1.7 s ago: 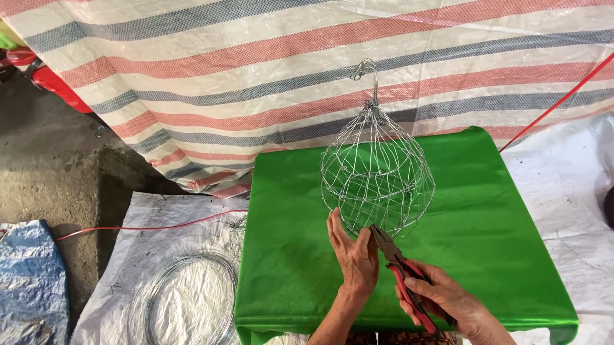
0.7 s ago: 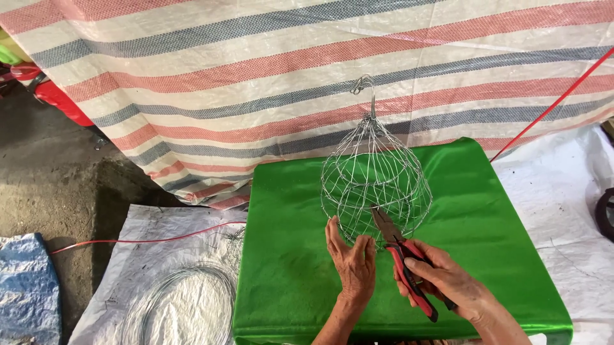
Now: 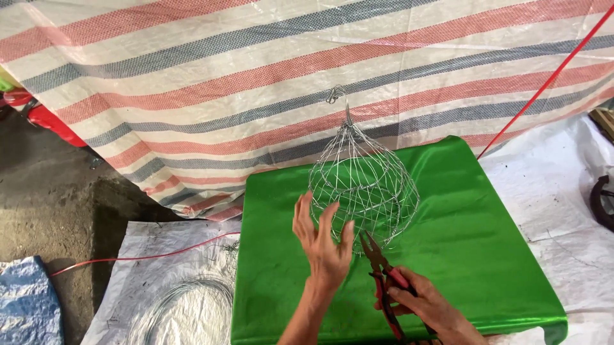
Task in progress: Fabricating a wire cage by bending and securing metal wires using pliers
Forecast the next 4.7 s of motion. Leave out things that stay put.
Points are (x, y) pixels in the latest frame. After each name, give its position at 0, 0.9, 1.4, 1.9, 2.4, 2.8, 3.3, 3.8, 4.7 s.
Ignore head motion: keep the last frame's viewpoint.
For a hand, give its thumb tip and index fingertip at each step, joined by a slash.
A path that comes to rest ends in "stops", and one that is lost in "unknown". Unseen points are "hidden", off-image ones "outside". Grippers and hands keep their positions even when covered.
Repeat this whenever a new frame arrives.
red-handled pliers: (385, 276) (406, 270) (402, 261) (394, 257) (397, 256) (410, 265) (397, 259) (395, 253) (420, 265)
left hand: (352, 219)/(339, 204) (372, 191)/(353, 166) (386, 186)/(352, 156) (391, 189)/(362, 150) (388, 191)/(365, 150) (391, 186)/(366, 150) (392, 184)/(367, 150) (390, 186)/(369, 152) (360, 217)/(337, 197)
right hand: (391, 291)/(379, 279) (409, 285)/(397, 275) (402, 273)/(392, 264) (391, 272)/(387, 263) (393, 268)/(393, 266) (411, 280)/(401, 273) (396, 273)/(390, 268) (393, 267)/(389, 261) (422, 277)/(413, 265)

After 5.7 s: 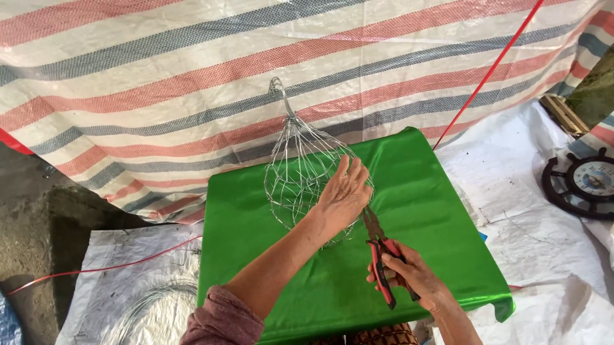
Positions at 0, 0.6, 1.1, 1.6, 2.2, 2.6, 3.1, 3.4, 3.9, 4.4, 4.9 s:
red-handled pliers: (382, 248) (379, 248) (378, 246) (380, 247) (388, 251) (378, 242) (373, 235) (374, 237) (374, 237) (397, 246) (399, 196)
left hand: (352, 202)/(353, 192) (354, 198)/(353, 196) (351, 199)/(352, 198) (353, 200)/(353, 197) (355, 201)/(357, 195) (347, 191)/(344, 187) (346, 193)/(346, 184) (349, 193)/(348, 186) (349, 193)/(347, 185) (312, 188)/(302, 176) (281, 216)/(276, 211)
right hand: (384, 256)/(374, 251) (380, 255)/(372, 252) (379, 256)/(372, 251) (381, 256)/(373, 252) (390, 261)/(381, 254) (380, 252)/(372, 245) (373, 246)/(367, 241) (372, 247)/(369, 244) (372, 245)/(370, 243) (395, 257)/(388, 247) (399, 203)/(398, 198)

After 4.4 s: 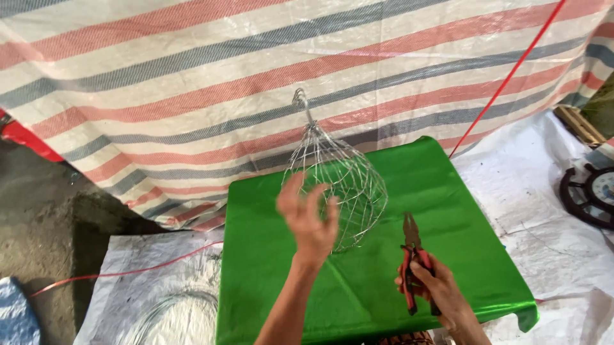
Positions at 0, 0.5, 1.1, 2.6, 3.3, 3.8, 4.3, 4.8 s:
red-handled pliers: (415, 255) (419, 205) (409, 194) (383, 235) (397, 257) (377, 280) (375, 275) (375, 273)
left hand: (336, 195)/(326, 184) (300, 222)/(295, 218) (302, 217)/(312, 227) (284, 187)/(291, 183) (294, 225)/(292, 220) (341, 246)/(332, 225) (342, 245)/(336, 249) (341, 245)/(334, 248)
right hand: (414, 266)/(406, 256) (419, 212)/(417, 207) (405, 201)/(407, 200) (383, 247)/(383, 242) (399, 270)/(388, 260) (385, 291)/(372, 281) (383, 286)/(371, 276) (383, 284)/(372, 274)

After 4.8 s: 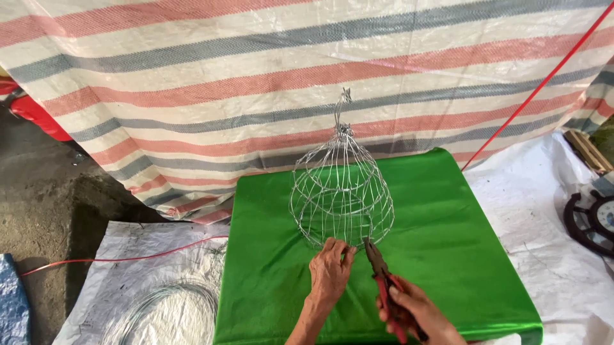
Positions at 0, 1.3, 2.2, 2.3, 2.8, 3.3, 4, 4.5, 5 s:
red-handled pliers: (384, 280) (391, 260) (394, 254) (395, 254) (394, 253) (388, 260) (387, 265) (384, 272) (384, 274)
left hand: (352, 249)/(345, 251) (370, 270)/(370, 259) (374, 242)/(371, 221) (371, 242)/(369, 231) (369, 240)/(356, 246) (364, 239)/(351, 247) (364, 243)/(349, 247) stops
right hand: (392, 291)/(380, 281) (398, 271)/(384, 259) (402, 261)/(388, 254) (403, 260)/(389, 254) (409, 254)/(388, 254) (399, 270)/(383, 262) (400, 274)/(383, 264) (394, 283)/(380, 270) (393, 286)/(381, 271)

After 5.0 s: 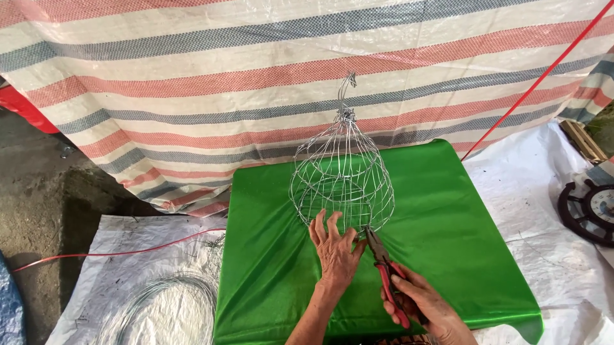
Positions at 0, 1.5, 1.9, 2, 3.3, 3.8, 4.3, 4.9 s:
red-handled pliers: (385, 268) (394, 240) (395, 241) (396, 245) (396, 261) (377, 266) (373, 255) (387, 241)
left hand: (364, 241)/(351, 241) (367, 241)/(353, 242) (368, 241)/(354, 243) (368, 241)/(354, 244) (368, 240)/(356, 241) (362, 240)/(358, 229) (355, 241)/(357, 231) (369, 244)/(356, 244)
right hand: (394, 280)/(382, 264) (400, 252)/(386, 243) (397, 253)/(387, 248) (403, 259)/(387, 247) (403, 276)/(387, 263) (386, 280)/(370, 267) (380, 268)/(366, 255) (404, 242)/(385, 239)

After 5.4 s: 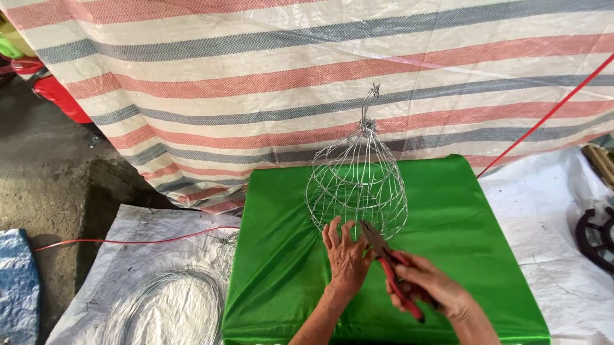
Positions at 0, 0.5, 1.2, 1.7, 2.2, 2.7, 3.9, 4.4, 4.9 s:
red-handled pliers: (387, 260) (417, 256) (417, 249) (419, 253) (418, 254) (418, 254) (396, 220) (401, 213) (403, 218)
left hand: (380, 246)/(368, 233) (377, 247)/(362, 247) (380, 244)/(363, 245) (379, 247)/(363, 247) (377, 247)/(369, 241) (353, 199)/(345, 193) (377, 185)/(367, 190) stops
right hand: (396, 271)/(382, 261) (424, 264)/(413, 251) (421, 254)/(409, 252) (423, 258)/(414, 246) (422, 261)/(412, 251) (421, 261)/(413, 246) (406, 231)/(390, 223) (414, 222)/(397, 212) (411, 228)/(395, 223)

